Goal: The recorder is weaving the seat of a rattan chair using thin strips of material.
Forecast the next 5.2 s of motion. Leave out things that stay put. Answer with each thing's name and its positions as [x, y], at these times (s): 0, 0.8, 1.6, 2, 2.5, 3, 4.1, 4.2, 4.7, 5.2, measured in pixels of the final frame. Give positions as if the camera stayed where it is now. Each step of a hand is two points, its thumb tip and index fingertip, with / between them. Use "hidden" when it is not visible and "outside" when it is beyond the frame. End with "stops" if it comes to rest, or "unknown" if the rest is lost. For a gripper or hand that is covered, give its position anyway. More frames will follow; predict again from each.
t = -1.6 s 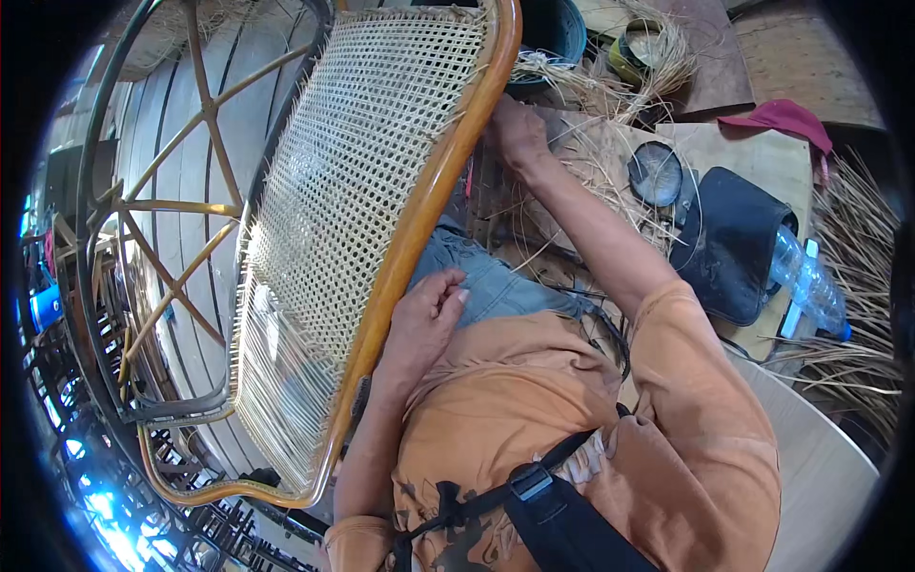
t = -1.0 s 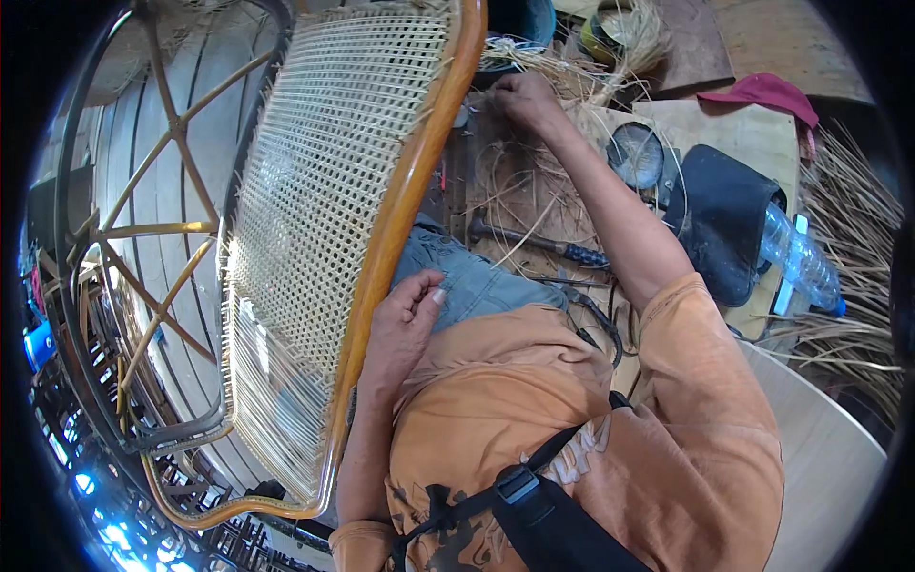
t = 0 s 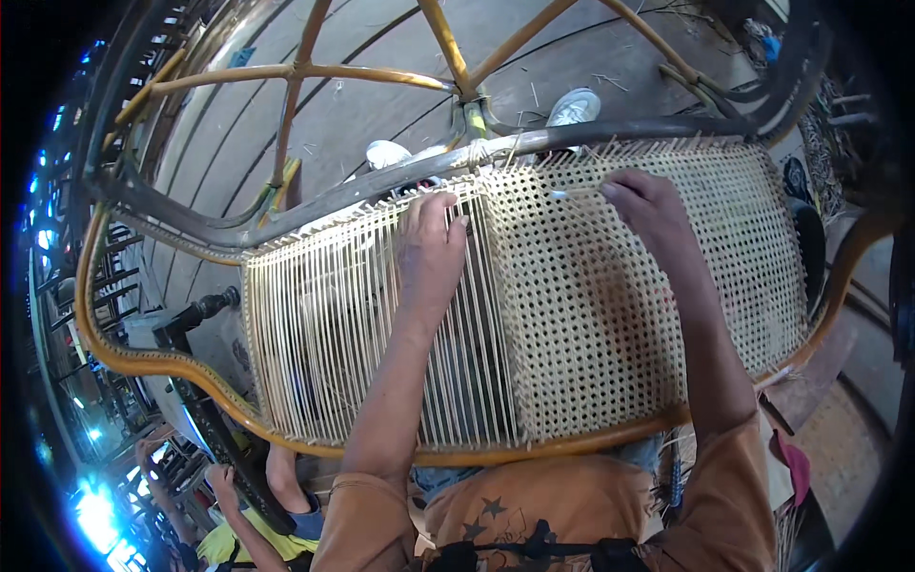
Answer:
thin stick with white tip: [575, 194] [510, 171] [532, 160] [535, 158] [657, 152] [672, 179] [743, 388] [737, 373] hidden hidden
left hand: [459, 223]/[449, 197] [475, 207]/[465, 182] [479, 209]/[481, 192] [481, 211]/[485, 194] [481, 209]/[480, 190] [485, 203]/[483, 194] [435, 165]/[424, 122] [447, 168]/[434, 128] [474, 193]/[452, 145] [489, 196]/[461, 147]
right hand: [610, 187]/[605, 192] [524, 170]/[525, 175] [558, 159]/[552, 168] [562, 158]/[554, 166] [672, 168]/[661, 165] [685, 193]/[678, 196] [743, 404]/[735, 400] [738, 388]/[731, 384] [757, 356]/[762, 330] [549, 178]/[528, 164]

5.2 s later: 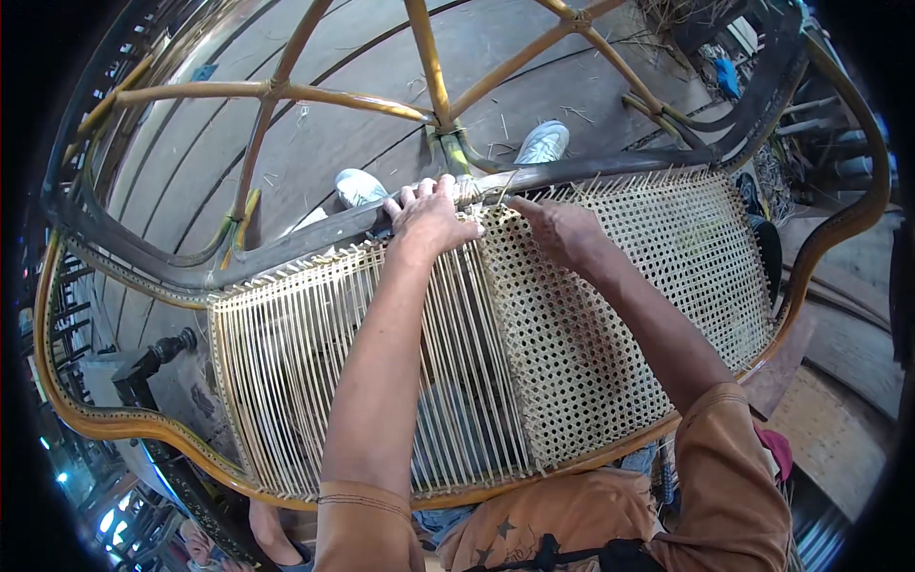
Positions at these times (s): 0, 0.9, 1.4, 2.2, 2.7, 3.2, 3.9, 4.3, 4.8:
long rattan strand: hidden hidden hidden [607, 290] [600, 292] [608, 286] [651, 396] [679, 432] [654, 427]
left hand: [474, 233]/[443, 182] [452, 213]/[448, 183] [443, 203]/[446, 184] [452, 225]/[434, 188] [472, 238]/[437, 184] [456, 227]/[463, 213] [562, 395]/[567, 375] [640, 448]/[647, 436] [648, 460]/[651, 450]
right hand: [536, 214]/[513, 200] [511, 225]/[513, 221] [483, 222]/[506, 221] [629, 294]/[621, 280] [627, 296]/[618, 288] [636, 293]/[628, 280] [654, 417]/[650, 408] [688, 459]/[689, 454] [674, 475]/[671, 472]

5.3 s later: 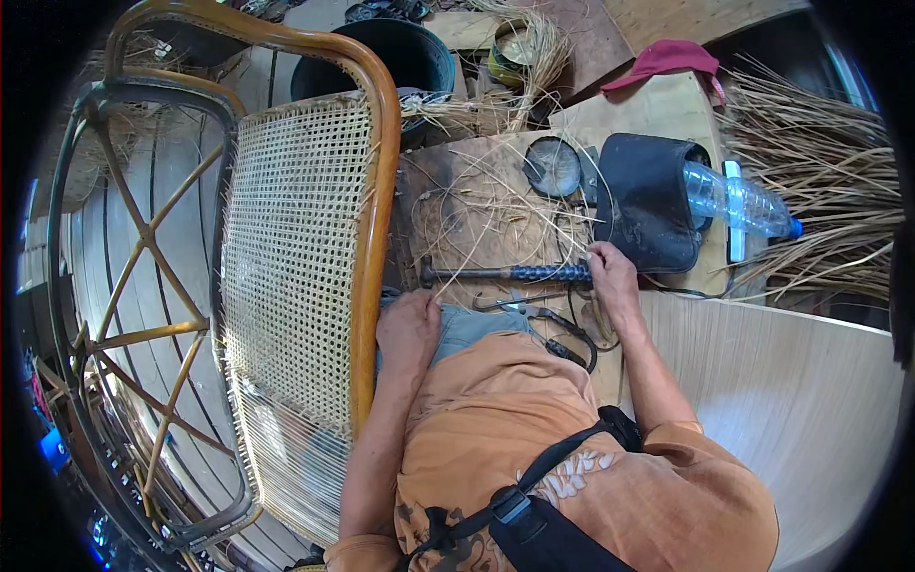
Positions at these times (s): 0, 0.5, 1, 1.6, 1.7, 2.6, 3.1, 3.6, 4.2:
hammer with wrapped handle: [506, 273] [494, 294] [506, 292] [500, 290] [503, 287] [491, 301] stops
left hand: [435, 299]/[428, 299] [430, 299]/[426, 296] [435, 303]/[430, 299] [438, 307]/[433, 303] [438, 306]/[433, 302] [442, 309]/[436, 302] [442, 310]/[439, 305] [447, 313]/[443, 307] [448, 314]/[444, 312]
right hand: [593, 253]/[591, 250] [560, 299]/[561, 301] [615, 281]/[617, 270] [583, 318]/[584, 311] [594, 309]/[595, 305] [549, 328]/[553, 324] [568, 302]/[570, 298] [529, 295]/[531, 291] [532, 281]/[533, 280]

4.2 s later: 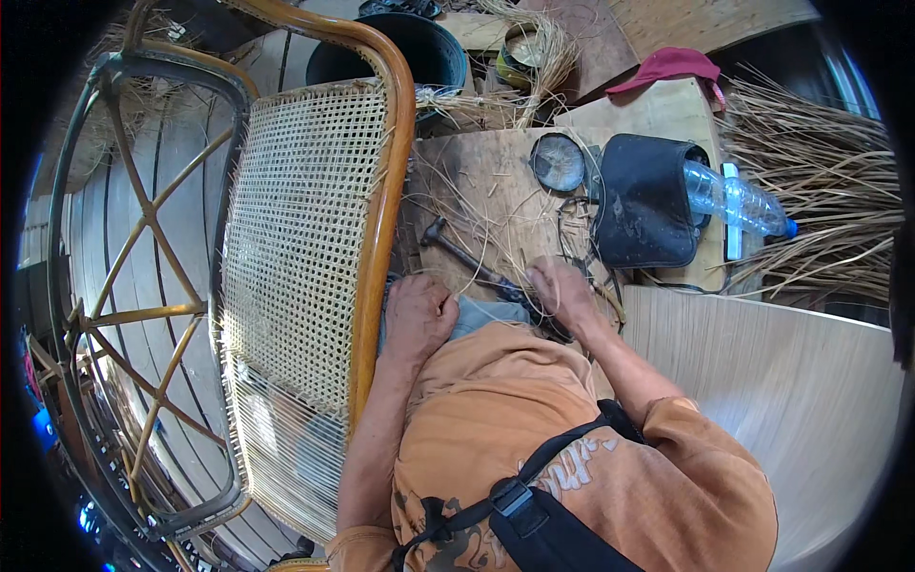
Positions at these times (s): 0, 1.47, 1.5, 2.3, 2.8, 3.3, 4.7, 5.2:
left hand: [451, 300]/[447, 298] [475, 310]/[469, 306] [475, 311]/[468, 307] [455, 310]/[448, 307] [461, 307]/[457, 300] stops
right hand: [535, 272]/[535, 272] [591, 213]/[590, 215] [591, 213]/[590, 214] [568, 227]/[572, 231] [574, 233]/[573, 240] [578, 280]/[581, 274] [607, 303]/[606, 299] [612, 285]/[612, 294]

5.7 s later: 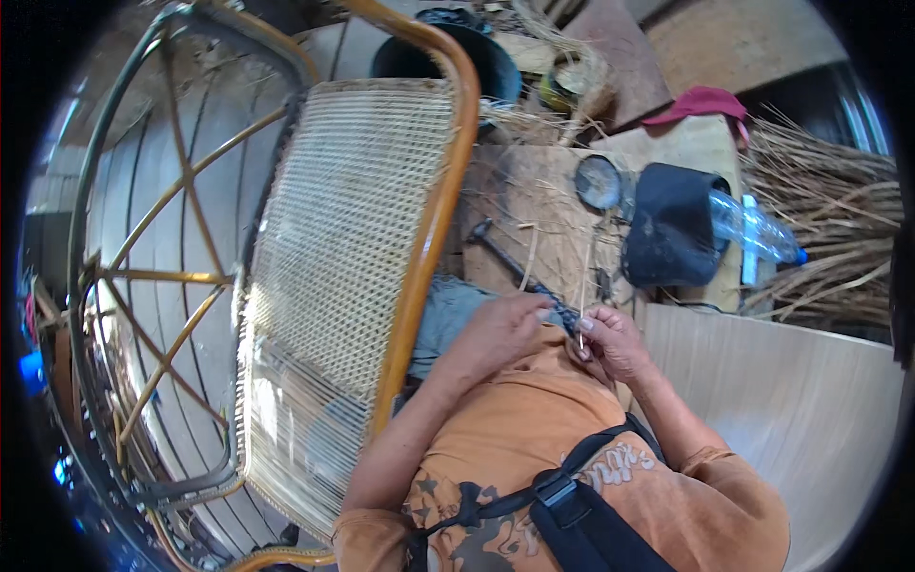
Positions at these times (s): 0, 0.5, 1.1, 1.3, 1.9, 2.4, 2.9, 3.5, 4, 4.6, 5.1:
hammer with wrapped handle: [526, 277] [526, 277] [526, 277] [530, 286] [544, 264] [518, 262] [518, 262] [518, 262] [518, 262] [518, 262] hidden
short rattan strip: [583, 307] [421, 309] [421, 323] [419, 335] [417, 335] [416, 327] [427, 323] [416, 330] [505, 262] [558, 181] [424, 265]
knife with dark handle: hidden hidden hidden hidden [581, 333] hidden hidden hidden [541, 254] [416, 281] [460, 294]
left hand: [533, 313]/[536, 302] [430, 330]/[434, 326] [419, 323]/[425, 316] [418, 324]/[424, 319] [418, 331]/[422, 327] [418, 337]/[423, 332] [430, 334]/[431, 308] [418, 330]/[419, 308] [506, 298]/[499, 284] [420, 295]/[428, 286] [467, 317]/[447, 305]
right hand: [583, 316]/[580, 323] [545, 248]/[542, 249] [616, 302]/[618, 305] [583, 340]/[588, 340] [595, 322]/[598, 309] [595, 344]/[601, 340] [608, 345]/[611, 336] [611, 343]/[611, 329] [534, 257]/[529, 262] [561, 190]/[552, 191] [448, 279]/[430, 261]

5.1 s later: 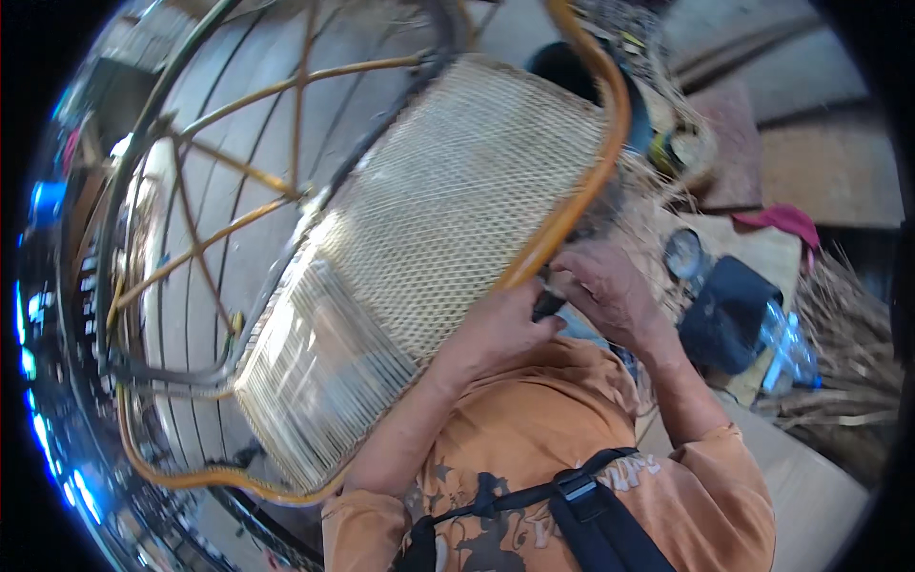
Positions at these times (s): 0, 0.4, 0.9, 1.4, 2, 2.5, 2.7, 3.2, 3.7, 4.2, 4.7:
short rattan strip: [555, 267] [458, 245] [383, 229] [339, 222] [339, 226] [328, 226] [333, 225] [329, 229] hidden hidden hidden
knife with dark handle: [546, 302] [500, 310] [327, 290] hidden hidden [279, 277] [279, 274] [279, 269] [280, 263] [284, 254] [280, 252]
left hand: [557, 325]/[537, 307] [491, 335]/[471, 326] [315, 302]/[325, 291] [293, 255]/[298, 261] [301, 252]/[303, 262] [301, 248]/[303, 255] [301, 245]/[303, 250] [301, 246]/[305, 249] [302, 250]/[306, 248] [305, 243]/[308, 243] [303, 241]/[307, 243]
right hand: [568, 288]/[565, 267] [512, 278]/[505, 274] [393, 212]/[394, 214] [341, 220]/[352, 217] [343, 219]/[355, 221] [328, 225]/[344, 225] [338, 221]/[349, 222] stops

